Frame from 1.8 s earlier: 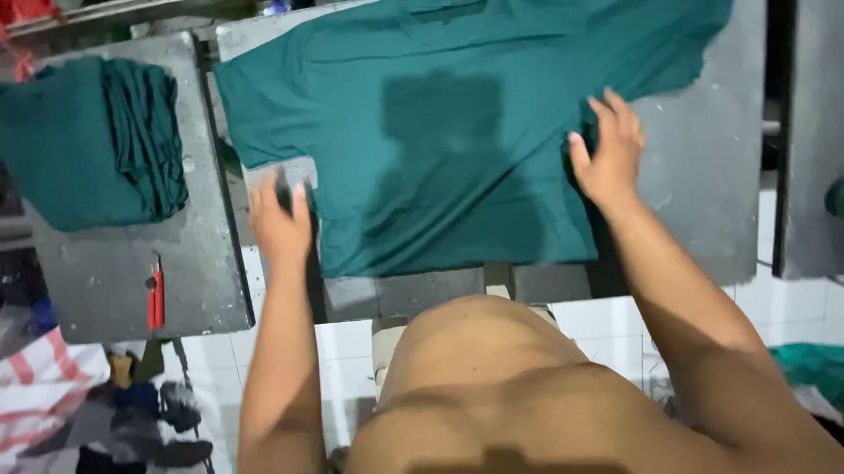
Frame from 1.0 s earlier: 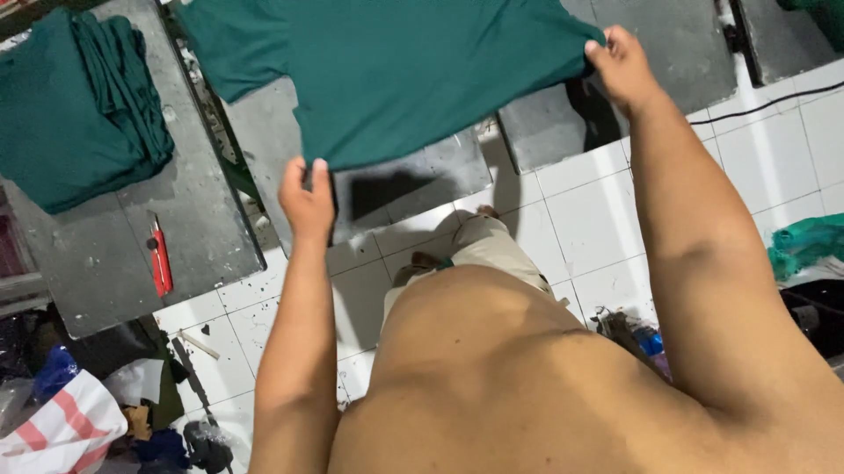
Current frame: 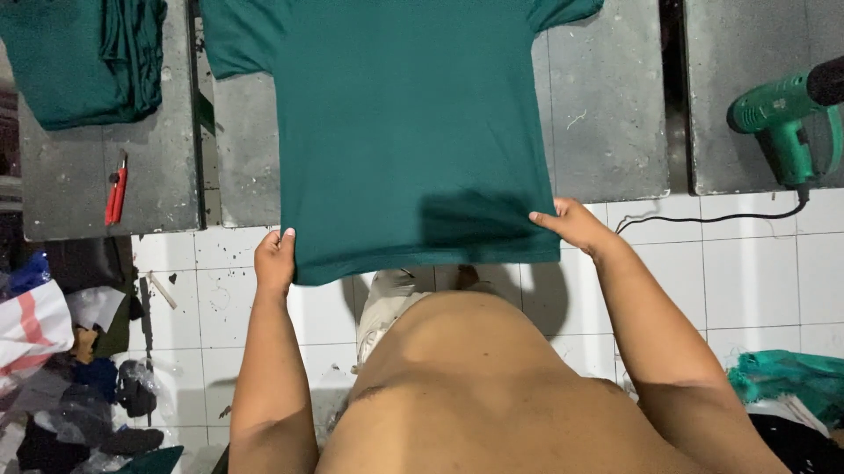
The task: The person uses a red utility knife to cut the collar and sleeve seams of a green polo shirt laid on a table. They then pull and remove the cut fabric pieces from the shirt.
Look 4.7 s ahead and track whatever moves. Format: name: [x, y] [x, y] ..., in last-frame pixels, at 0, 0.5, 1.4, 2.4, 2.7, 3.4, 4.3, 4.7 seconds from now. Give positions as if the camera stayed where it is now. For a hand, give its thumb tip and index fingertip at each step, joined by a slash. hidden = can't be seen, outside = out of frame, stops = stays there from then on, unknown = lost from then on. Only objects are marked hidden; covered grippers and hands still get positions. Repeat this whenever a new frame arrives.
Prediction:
green short-sleeved shirt: [411, 92] [409, 94] [401, 70] [415, 74] [419, 76] [410, 77] stops
left hand: [285, 230]/[290, 237] [298, 239]/[294, 237] outside outside outside outside outside outside
right hand: [525, 215]/[525, 215] [548, 222]/[546, 220] [434, 86]/[453, 54] [438, 85]/[458, 53] [440, 85]/[457, 55] stops

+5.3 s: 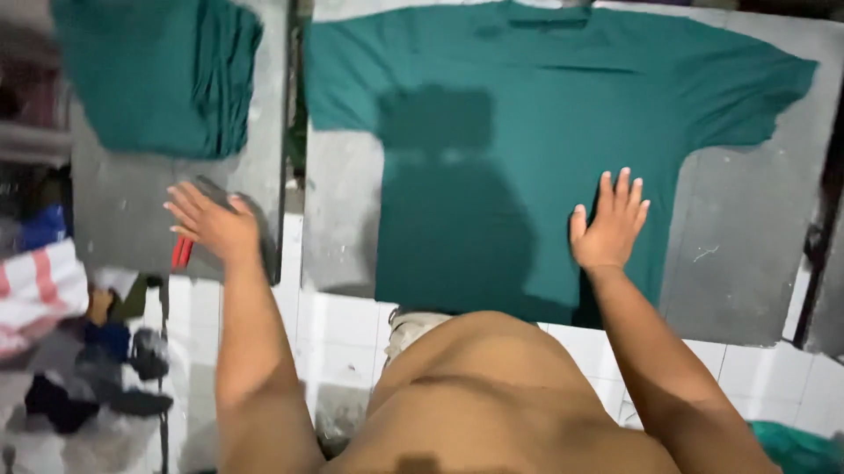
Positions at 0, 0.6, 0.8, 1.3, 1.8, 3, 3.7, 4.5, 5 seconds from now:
green short-sleeved shirt: [527, 165] [527, 165] [527, 165] [527, 165] [520, 184] [519, 182] stops
red utility knife: [182, 248] [298, 210] [450, 183] [645, 41] [625, 34] [609, 40] [608, 40] [601, 45] [601, 44]
left hand: [235, 203]/[185, 187] [310, 215]/[287, 211] [464, 192]/[452, 171] [615, 26]/[628, 8] [580, 21]/[579, 6] [580, 15]/[581, 12] [584, 15]/[579, 17] [585, 10]/[586, 7] [588, 17]/[584, 14]
right hand: [579, 209]/[604, 175] [582, 217]/[609, 187] [605, 209]/[614, 194] [651, 37]/[630, 35] [625, 31]/[626, 24] [622, 22]/[614, 26] [619, 24]/[612, 27] [611, 31]/[604, 31] [612, 24]/[606, 29]

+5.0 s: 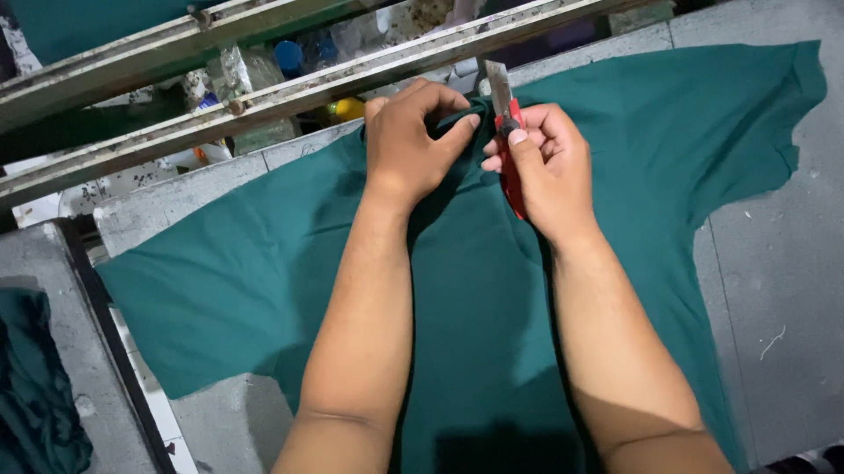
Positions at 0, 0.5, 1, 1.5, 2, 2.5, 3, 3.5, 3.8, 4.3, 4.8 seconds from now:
red utility knife: [506, 134] [513, 130] [515, 127] [513, 126] [512, 127] [511, 127] [515, 126] [525, 121] [524, 119] stops
left hand: [472, 119]/[464, 116] [460, 120]/[463, 113] [474, 130]/[464, 120] [456, 102]/[466, 120] [459, 101]/[465, 122] [462, 102]/[465, 124] [450, 96]/[455, 93] [355, 72]/[359, 87] [377, 122]/[343, 170] [332, 162]/[334, 167] [319, 167]/[301, 124]
right hand: [512, 128]/[505, 130] [519, 124]/[511, 125] [525, 123]/[517, 121] [525, 125]/[511, 117] [521, 126]/[510, 120] [516, 126]/[509, 119] [522, 122]/[519, 120] [534, 116]/[530, 115] [532, 116]/[526, 113] [531, 110]/[519, 106] [527, 114]/[516, 109]

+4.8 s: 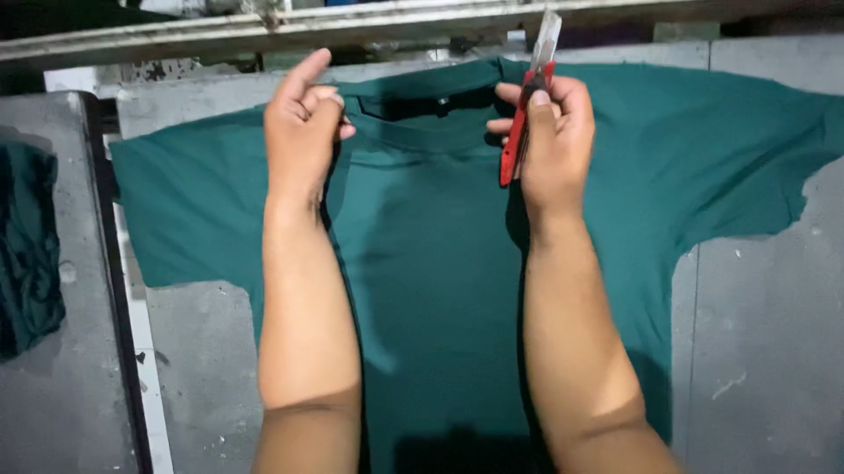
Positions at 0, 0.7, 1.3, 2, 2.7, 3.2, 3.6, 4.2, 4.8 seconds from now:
red utility knife: [530, 97] [529, 96] [527, 98] [534, 94] [535, 94] [486, 122] [492, 119] [477, 130] [487, 120]
left hand: [332, 99]/[325, 54] [327, 98]/[341, 87] [327, 105]/[334, 90] [341, 91]/[351, 81] [410, 148]/[420, 127] [411, 153]/[418, 141] [410, 143]/[419, 144] [393, 153]/[403, 147] [402, 145]/[380, 163]
right hand: [540, 92]/[532, 87] [541, 88]/[531, 90] [540, 90]/[527, 88] [546, 90]/[537, 86] [546, 85]/[537, 81] [464, 140]/[477, 141] [473, 135]/[477, 130] [479, 155]/[486, 152] [475, 142]/[496, 152]

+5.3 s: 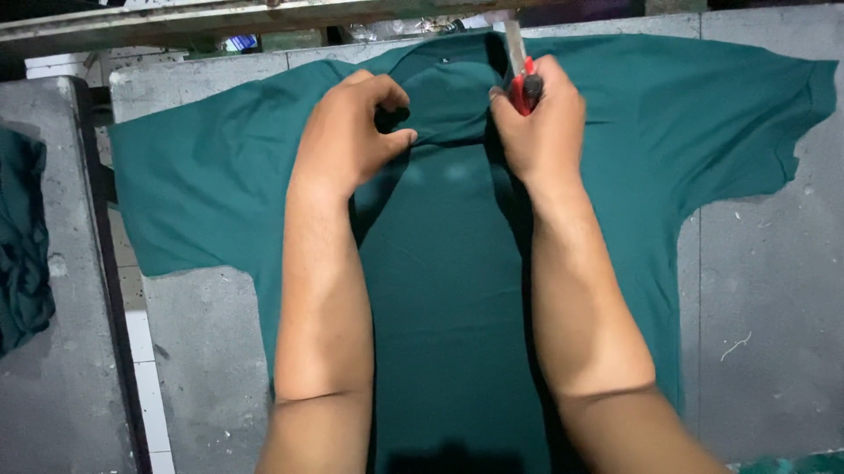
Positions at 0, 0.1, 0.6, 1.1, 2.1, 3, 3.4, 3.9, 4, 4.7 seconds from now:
green short-sleeved shirt: [464, 283] [465, 282] [466, 280] [468, 279] [480, 286] [479, 275] [480, 280] [473, 268] [472, 267] [476, 263]
red utility knife: [524, 79] [527, 82] [518, 83] [521, 76] [546, 72] [553, 76] [572, 95] [591, 85] [591, 89] [599, 82]
left hand: [413, 135]/[404, 107] [420, 133]/[416, 112] [478, 140]/[471, 134] [487, 155]/[489, 142] [468, 111]/[503, 102] [509, 91]/[536, 46] [517, 61]/[542, 50] [525, 37]/[529, 46] [518, 29]/[529, 29] [517, 25]/[530, 14]
right hand: [498, 91]/[525, 102] [497, 95]/[528, 97] [515, 100]/[524, 107] [508, 100]/[526, 88] [524, 79]/[524, 78] [516, 81]/[536, 84] [541, 87]/[549, 79] [562, 109]/[554, 64] [564, 107]/[556, 65] [558, 70]/[566, 61]

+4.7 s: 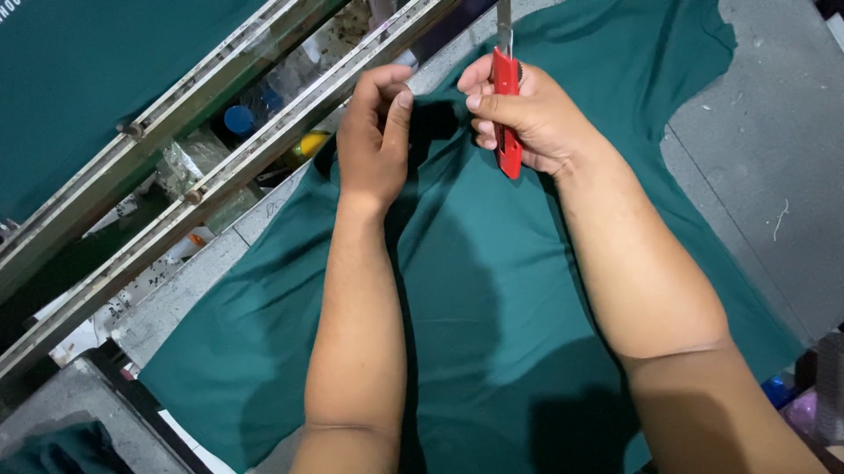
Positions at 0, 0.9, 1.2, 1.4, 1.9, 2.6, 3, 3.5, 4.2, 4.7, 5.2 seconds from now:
red utility knife: [506, 90] [501, 89] [487, 98] [479, 99] [494, 94] [493, 94] [493, 93] [496, 85] [492, 90] stops
left hand: [405, 94]/[409, 76] [447, 134]/[448, 107] [424, 123]/[442, 120] [438, 133]/[438, 114] [459, 134]/[449, 97] [457, 137]/[452, 96] [456, 140]/[451, 99] [455, 133]/[450, 94] [437, 114]/[433, 120] [426, 105]/[424, 113] [421, 98]/[412, 81]
right hand: [464, 103]/[466, 89] [462, 102]/[458, 86] [436, 103]/[469, 105] [434, 120]/[458, 110] [479, 118]/[461, 81] [459, 105]/[457, 80] [453, 107]/[459, 78] [464, 106]/[460, 74] [449, 100]/[454, 84] stops

